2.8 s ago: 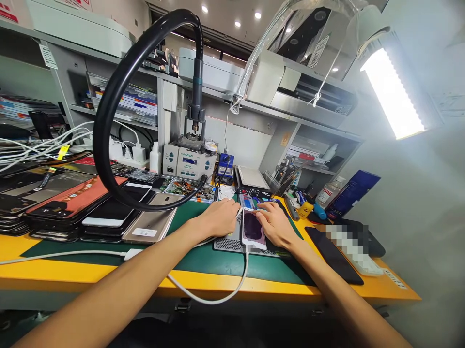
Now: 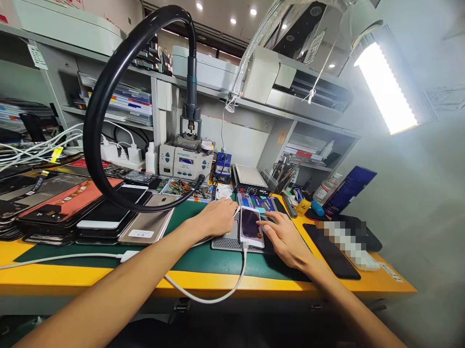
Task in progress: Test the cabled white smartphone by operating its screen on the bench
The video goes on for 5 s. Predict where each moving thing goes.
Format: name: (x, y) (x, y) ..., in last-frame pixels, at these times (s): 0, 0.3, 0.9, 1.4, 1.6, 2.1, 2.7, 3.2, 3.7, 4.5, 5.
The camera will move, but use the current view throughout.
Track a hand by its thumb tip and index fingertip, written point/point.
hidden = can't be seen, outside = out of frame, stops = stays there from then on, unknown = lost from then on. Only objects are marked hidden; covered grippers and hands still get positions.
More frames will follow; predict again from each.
right hand: (266, 225)/(257, 224) (260, 214)/(253, 214) (266, 219)/(258, 217) (270, 241)/(260, 236) (271, 246)/(259, 241) (256, 242)/(246, 238) (251, 218)/(243, 218) (249, 208)/(243, 211) (248, 215)/(241, 215) (253, 242)/(241, 240) (270, 244)/(257, 242)

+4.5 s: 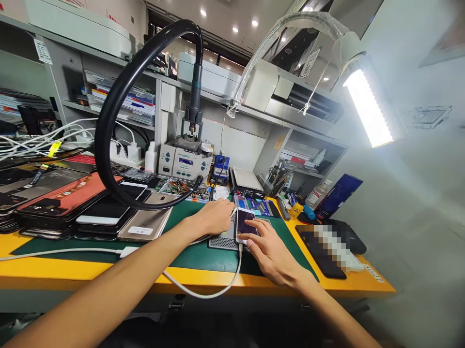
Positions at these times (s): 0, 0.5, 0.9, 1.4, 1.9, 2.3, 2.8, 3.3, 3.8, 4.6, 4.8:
right hand: (249, 242)/(238, 239) (264, 244)/(253, 242) (269, 246)/(257, 242) (266, 235)/(255, 234) (262, 221)/(254, 222) (260, 214)/(253, 218) (260, 213)/(252, 216) (259, 218)/(251, 219) (263, 233)/(253, 231) (263, 246)/(251, 244) (260, 238)/(248, 238)

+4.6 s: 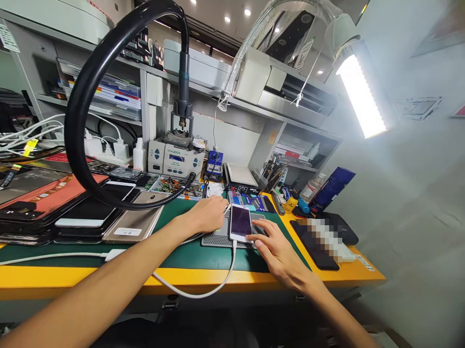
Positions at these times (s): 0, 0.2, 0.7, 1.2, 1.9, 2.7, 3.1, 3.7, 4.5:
right hand: (257, 242)/(246, 241) (254, 234)/(243, 234) (250, 214)/(242, 215) (249, 208)/(241, 212) (245, 216)/(237, 218) (242, 228)/(230, 233) (241, 218)/(230, 219) (241, 225)/(231, 225) (240, 228)/(229, 229)

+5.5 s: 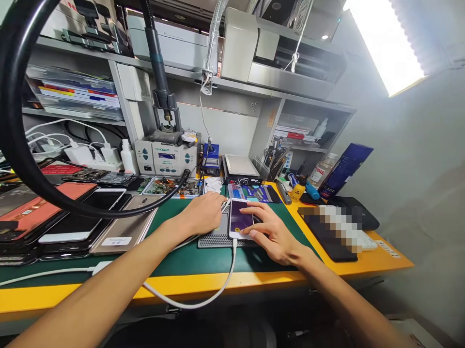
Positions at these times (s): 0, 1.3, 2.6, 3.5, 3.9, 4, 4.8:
right hand: (252, 232)/(241, 237) (259, 212)/(249, 213) (243, 199)/(238, 205) (238, 200)/(231, 207) (240, 210)/(231, 213) (240, 212)/(232, 216) (252, 199)/(245, 203)

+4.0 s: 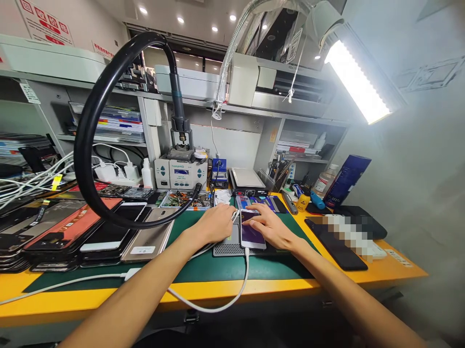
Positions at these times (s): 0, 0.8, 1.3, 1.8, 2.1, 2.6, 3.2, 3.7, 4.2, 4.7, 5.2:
right hand: (250, 222)/(242, 226) (260, 210)/(253, 214) (258, 222)/(249, 226) (267, 220)/(258, 223) (263, 213)/(256, 217) (263, 229)/(254, 233) (264, 221)/(256, 223) (255, 213)/(247, 215) (252, 206)/(241, 213) (263, 206)/(254, 214) (266, 209)/(256, 216)

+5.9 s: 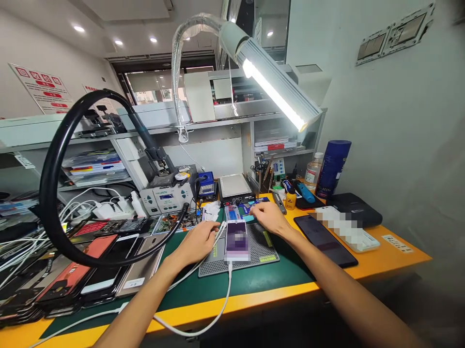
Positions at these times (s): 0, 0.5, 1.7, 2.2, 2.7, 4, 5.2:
white smartphone: (237, 240) (237, 240) (232, 235) (225, 222) (218, 222) (215, 220) (221, 227)
left hand: (214, 231)/(221, 227) (222, 222)/(229, 216) (220, 208)/(232, 215) (212, 204)/(235, 216) (202, 205)/(221, 219) (203, 205)/(221, 214) (214, 214)/(233, 226)
right hand: (252, 209)/(252, 221) (251, 271)/(264, 252) (245, 266)/(250, 249) (241, 245)/(241, 236) (231, 247)/(234, 236) (226, 228)/(223, 219) (228, 243)/(215, 218)

